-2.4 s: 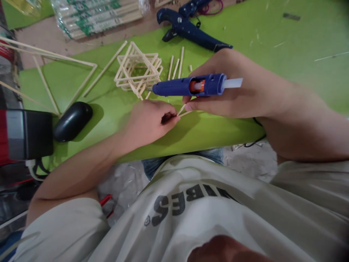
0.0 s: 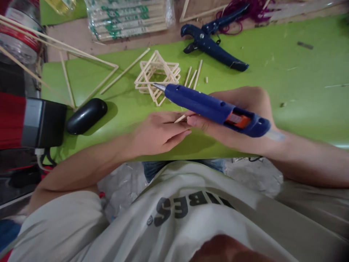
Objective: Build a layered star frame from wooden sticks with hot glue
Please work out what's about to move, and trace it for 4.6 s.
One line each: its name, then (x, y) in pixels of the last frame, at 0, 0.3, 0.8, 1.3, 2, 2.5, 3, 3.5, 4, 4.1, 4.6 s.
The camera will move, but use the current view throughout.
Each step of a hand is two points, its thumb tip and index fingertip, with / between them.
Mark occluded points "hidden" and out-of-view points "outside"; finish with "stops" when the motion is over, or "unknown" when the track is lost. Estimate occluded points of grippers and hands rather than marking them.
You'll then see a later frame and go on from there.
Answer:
blue hot glue gun: (215, 109) (209, 119) (207, 122) (217, 104) (263, 50) (260, 50) (233, 71) (208, 91) (207, 93) (206, 93) (205, 102)
short wooden stick: (181, 119) (180, 120) (181, 123) (177, 124) (194, 94) (194, 96) (186, 109) (182, 113) (180, 111) stops
short wooden stick: hidden hidden hidden (190, 127) (208, 103) (207, 104) (200, 112) (193, 120) (180, 126) (179, 124) (181, 123)
left hand: (187, 132)/(189, 133) (186, 132)/(188, 130) (188, 134)/(189, 132) (189, 137)/(181, 127) (172, 117)/(183, 96) (177, 112)/(176, 98) (182, 118)/(187, 106) (198, 112)/(194, 121) (197, 114)/(187, 129) (195, 113)/(186, 129) (193, 120)/(185, 129)
right hand: (189, 122)/(195, 127) (191, 125)/(197, 130) (194, 125)/(197, 131) (189, 116)/(197, 125) (207, 78)/(214, 87) (206, 80)/(212, 90) (192, 95)/(205, 101) (179, 106)/(193, 113) (171, 113)/(186, 114) (173, 113)/(186, 112) (182, 113)/(188, 117)

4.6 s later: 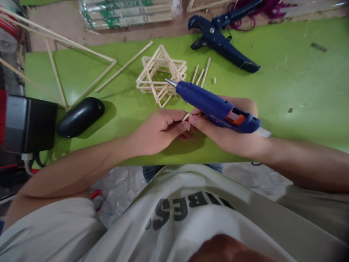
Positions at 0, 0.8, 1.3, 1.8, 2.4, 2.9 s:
blue hot glue gun: (215, 107) (214, 103) (214, 104) (222, 96) (218, 99) (216, 101)
left hand: (203, 128)/(192, 135) (200, 128)/(196, 133) (201, 130)/(201, 135) (203, 120)/(195, 124) stops

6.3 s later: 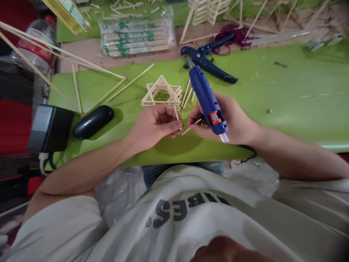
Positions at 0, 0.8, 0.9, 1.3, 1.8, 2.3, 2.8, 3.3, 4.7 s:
blue hot glue gun: (207, 100) (224, 78) (229, 77) (228, 77) (227, 78) (223, 80) (211, 78) (208, 83) (216, 80)
short wooden stick: (191, 127) (192, 116) (193, 114) (191, 113) (191, 113) (190, 114) (190, 114) (188, 121) (192, 113)
left hand: (191, 124)/(178, 123) (193, 127)/(178, 122) (193, 125)/(179, 121) (191, 123)/(184, 119) (193, 122)/(182, 122) (194, 123)/(182, 123) (192, 127)/(182, 115) (192, 128)/(186, 104) (193, 126)/(185, 103)
right hand: (190, 133)/(202, 114) (187, 116)/(208, 102) (188, 111)/(209, 102) (183, 111)/(206, 102) (185, 113)/(207, 102) (181, 119)/(205, 101) (179, 112)/(198, 98) (172, 127)/(197, 105) (176, 122)/(198, 104)

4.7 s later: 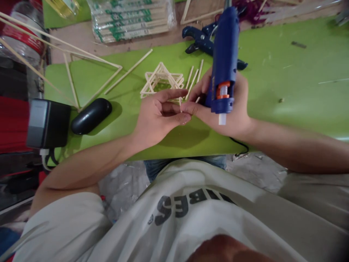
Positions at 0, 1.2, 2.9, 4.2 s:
blue hot glue gun: (225, 62) (226, 58) (221, 62) (202, 88)
short wooden stick: hidden hidden (183, 107) (192, 113)
short wooden stick: (181, 105) (180, 108) (183, 111) (184, 118)
short wooden stick: (195, 104) (191, 113) hidden hidden
left hand: (197, 119)/(188, 93) (200, 116)/(191, 101) (171, 107)/(175, 112) (176, 119)/(175, 120)
right hand: (178, 115)/(202, 93) (177, 108)/(208, 83) (219, 91)/(219, 80) (204, 115)/(202, 104)

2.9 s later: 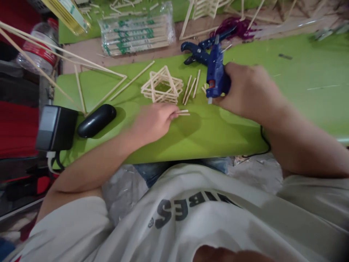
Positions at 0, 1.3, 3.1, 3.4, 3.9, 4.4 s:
blue hot glue gun: (216, 71) (200, 94) (195, 99) stops
short wooden stick: (183, 111) (191, 117) (185, 120) (183, 122) hidden hidden
short wooden stick: (183, 115) (184, 122) (187, 129) (189, 132) (191, 133) (192, 130)
left hand: (172, 111)/(175, 116) (176, 123)/(176, 124) (178, 131)/(182, 129) (179, 130)/(181, 132) stops
right hand: (216, 97)/(216, 87) (203, 119)/(200, 109) (203, 121)/(206, 112) (197, 125)/(206, 113) (199, 123)/(207, 112) (200, 121)/(201, 114)

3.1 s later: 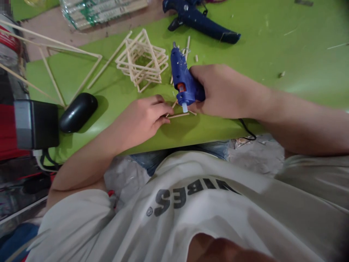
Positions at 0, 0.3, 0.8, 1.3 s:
right hand: (195, 104)/(196, 92) (188, 108)/(196, 93) (191, 106)/(197, 92) (191, 104)/(191, 95)

